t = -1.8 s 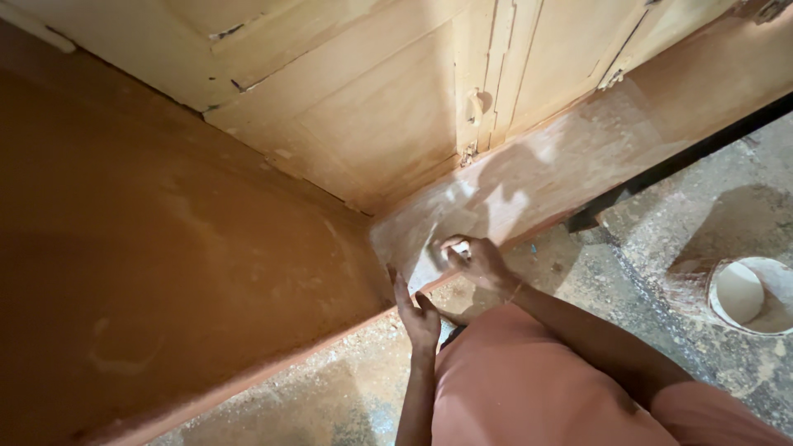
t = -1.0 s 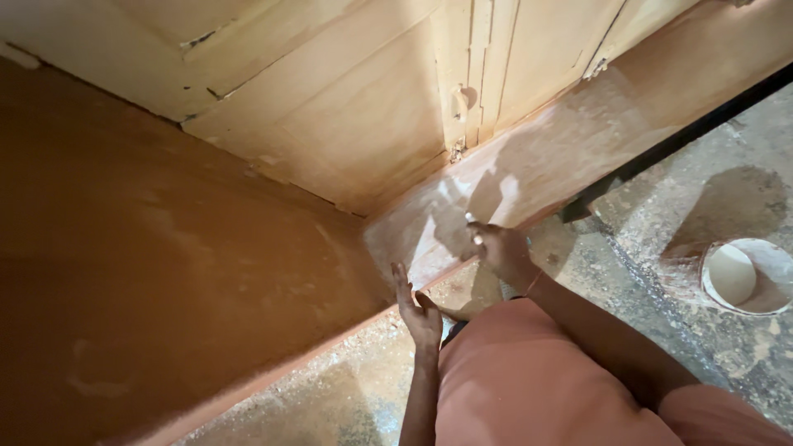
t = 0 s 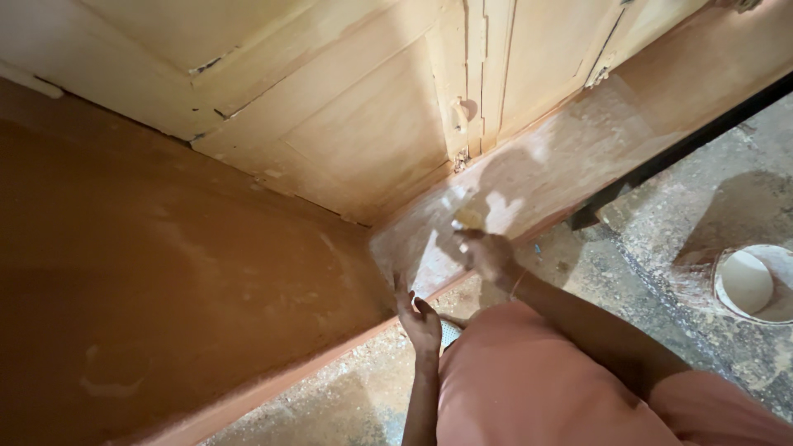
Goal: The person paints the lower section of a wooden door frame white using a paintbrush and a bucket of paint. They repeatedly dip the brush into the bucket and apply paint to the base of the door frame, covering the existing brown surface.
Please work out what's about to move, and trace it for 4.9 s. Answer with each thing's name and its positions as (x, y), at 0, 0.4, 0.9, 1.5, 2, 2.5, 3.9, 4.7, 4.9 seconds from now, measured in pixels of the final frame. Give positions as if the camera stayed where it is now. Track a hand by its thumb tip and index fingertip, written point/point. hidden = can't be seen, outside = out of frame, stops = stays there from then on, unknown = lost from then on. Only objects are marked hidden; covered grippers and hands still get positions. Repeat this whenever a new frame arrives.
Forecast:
paintbrush with pale wooden handle: (463, 228) (447, 219) (496, 172) (464, 233) (509, 200) (429, 250) (443, 200) (444, 238) (476, 227)
left hand: (416, 302)/(401, 272) (411, 298)/(401, 270) (415, 296)/(405, 265) (418, 293)/(407, 266) (432, 299)/(417, 269) (430, 317)/(407, 292) (427, 291)/(408, 264) (419, 295)/(403, 265) (428, 299)/(415, 269)
right hand: (465, 248)/(455, 235) (439, 218)/(436, 215) (498, 183)/(492, 171) (468, 233)/(464, 229) (515, 220)/(512, 199) (439, 253)/(432, 249) (446, 193)/(444, 190) (456, 246)/(444, 240) (477, 229)/(474, 223)

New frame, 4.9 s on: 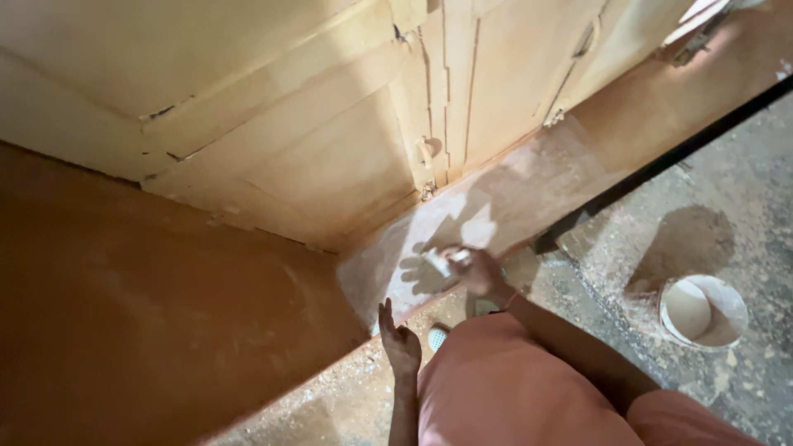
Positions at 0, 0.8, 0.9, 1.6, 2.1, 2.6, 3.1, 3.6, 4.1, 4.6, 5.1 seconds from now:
paintbrush with pale wooden handle: (446, 259) (478, 274) (515, 254) (717, 337) (680, 321) (725, 328) (743, 354) (742, 358) (730, 364) (732, 359) (747, 366)
left hand: (400, 332)/(386, 301) (446, 341)/(439, 307) (453, 343)/(450, 310) (628, 351)/(617, 316) (626, 356)/(616, 320) (617, 340)/(610, 306) (610, 330)/(606, 299) (613, 332)/(606, 300) (617, 336)/(608, 301) stops
right hand: (447, 262)/(444, 255) (488, 283)/(485, 273) (519, 259)/(522, 246) (723, 334)/(717, 334) (676, 308)/(668, 316) (732, 323)/(729, 319) (769, 361)/(763, 355) outside/(779, 376) (782, 372)/(754, 371) (749, 367)/(750, 361) (774, 379)/(774, 372)

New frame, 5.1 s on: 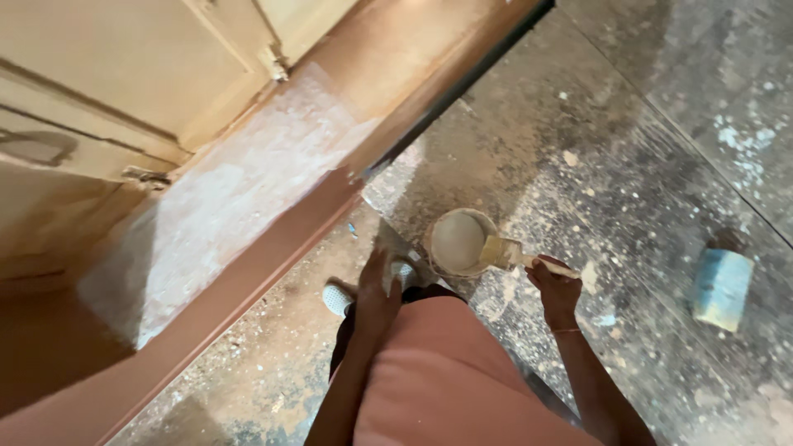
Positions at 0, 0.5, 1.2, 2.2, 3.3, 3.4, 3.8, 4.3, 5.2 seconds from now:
paintbrush with pale wooden handle: (522, 259) (526, 255) (371, 206) (251, 155) (329, 46) (314, 58) (273, 135) (234, 175) (244, 197)
left hand: (398, 279)/(385, 251) (373, 271)/(355, 248) (253, 264)/(232, 245) (236, 261)/(204, 254) (273, 233)/(245, 223) (273, 234)/(245, 225) (254, 252)/(227, 245) (248, 257)/(222, 248) (264, 247)/(234, 238)
right hand: (538, 265)/(540, 258) (535, 247)/(538, 241) (390, 207)/(393, 199) (257, 147)/(259, 143) (337, 58)/(333, 44) (323, 69)/(314, 55) (275, 149)/(260, 146) (234, 170)/(234, 165) (258, 205)/(242, 195)

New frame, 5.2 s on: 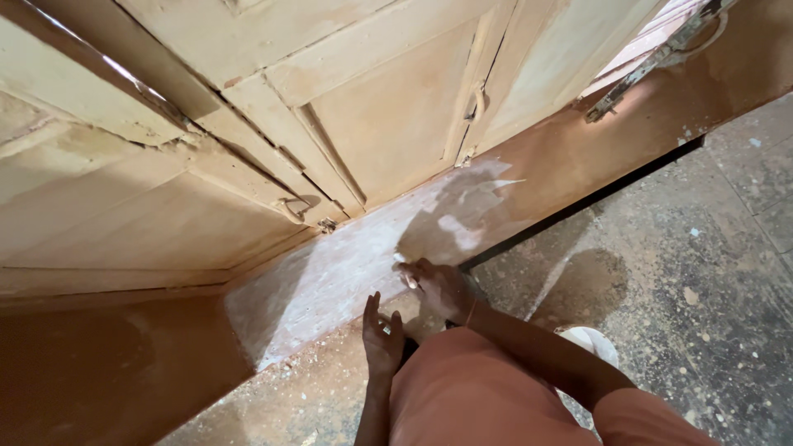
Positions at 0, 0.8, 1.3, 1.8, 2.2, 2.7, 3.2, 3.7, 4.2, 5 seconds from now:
paintbrush with pale wooden handle: (404, 266) (516, 223) (521, 212) (506, 193) (530, 163) (518, 162) (538, 161) (446, 212) (527, 149) (544, 187)
left hand: (398, 313)/(373, 293) (408, 301)/(391, 279) (415, 291)/(396, 271) (433, 261)/(415, 241) (442, 254)/(423, 233) (440, 257)/(419, 237) (433, 260)/(411, 240) (429, 265)/(408, 245) (418, 273)/(395, 254) (400, 282)/(379, 264)
right hand: (412, 277)/(403, 264) (519, 234)/(525, 221) (524, 209)/(528, 204) (510, 193)/(512, 186) (528, 170)/(528, 159) (523, 150)/(528, 149) (548, 152)/(551, 158) (458, 209)/(461, 205) (525, 151)/(533, 146) (547, 183)/(552, 179)

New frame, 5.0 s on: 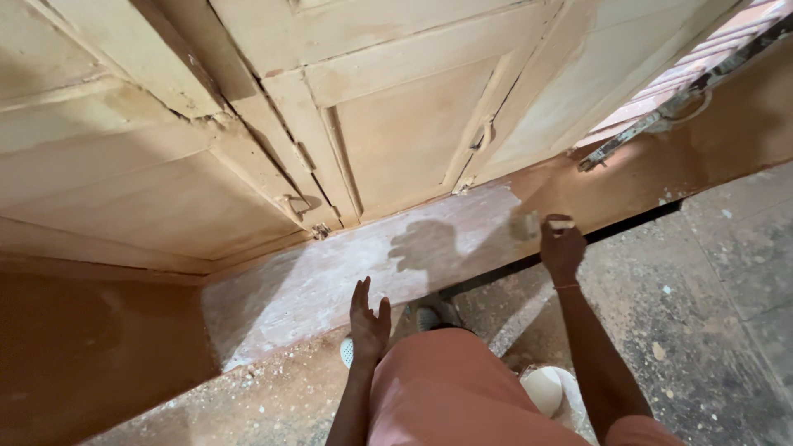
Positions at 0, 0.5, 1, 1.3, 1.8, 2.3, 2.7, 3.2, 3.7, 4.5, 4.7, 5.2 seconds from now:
paintbrush with pale wooden handle: (538, 225) (417, 282) (466, 249) (449, 264) (343, 304) (543, 338) (552, 410) (514, 389) (556, 414) (559, 415) stops
left hand: (386, 297)/(367, 276) (375, 304)/(359, 283) (349, 314)/(335, 294) (345, 319)/(329, 299) (321, 347)/(305, 326) (344, 336)/(334, 314) (428, 379)/(425, 351) (456, 443)/(451, 412) (457, 435)/(449, 406) (447, 439)/(441, 411) (445, 442)/(438, 414) outside/(428, 419)
right hand: (541, 222)/(547, 219) (412, 290)/(414, 277) (474, 246)/(480, 243) (444, 260)/(453, 252) (351, 310)/(341, 295) (550, 341)/(552, 338) (562, 408)/(560, 405) (526, 376)/(519, 379) (571, 420)/(569, 412) (602, 427)/(583, 429) (602, 419)/(589, 422) (583, 410)/(584, 412)

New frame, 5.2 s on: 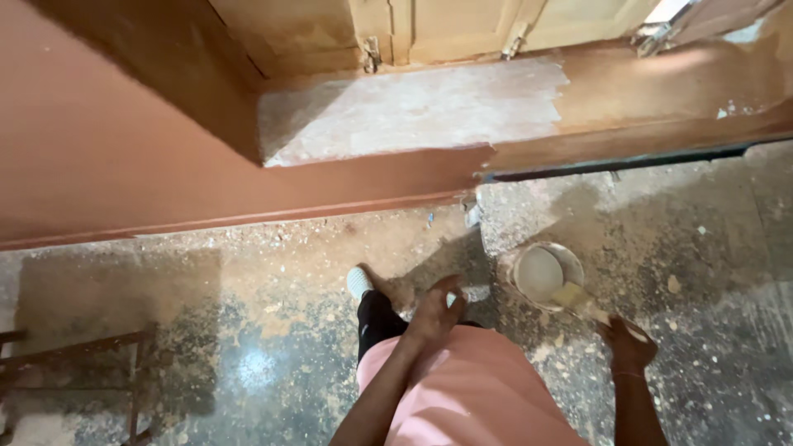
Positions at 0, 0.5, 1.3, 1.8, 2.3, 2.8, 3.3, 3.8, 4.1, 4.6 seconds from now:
paintbrush with pale wooden handle: (592, 311) (613, 308) (388, 156) (289, 175) (298, 182) (398, 171) (322, 159) (328, 154) (297, 150) (290, 140)
left hand: (459, 300)/(459, 280) (411, 261)/(410, 239) (331, 233)/(303, 210) (309, 226)/(274, 215) (288, 232)/(256, 223) (297, 220)/(274, 208) (298, 212)/(275, 198) (271, 222)/(249, 209) (265, 220)/(242, 207) (263, 225)/(244, 212)
right hand: (615, 310)/(616, 314) (652, 329)/(635, 325) (406, 168)/(405, 154) (296, 176)/(293, 168) (302, 182)/(299, 176) (402, 170)/(403, 165) (325, 151)/(326, 150) (323, 149)/(326, 149) (294, 145)/(293, 140) (285, 135)/(284, 129)

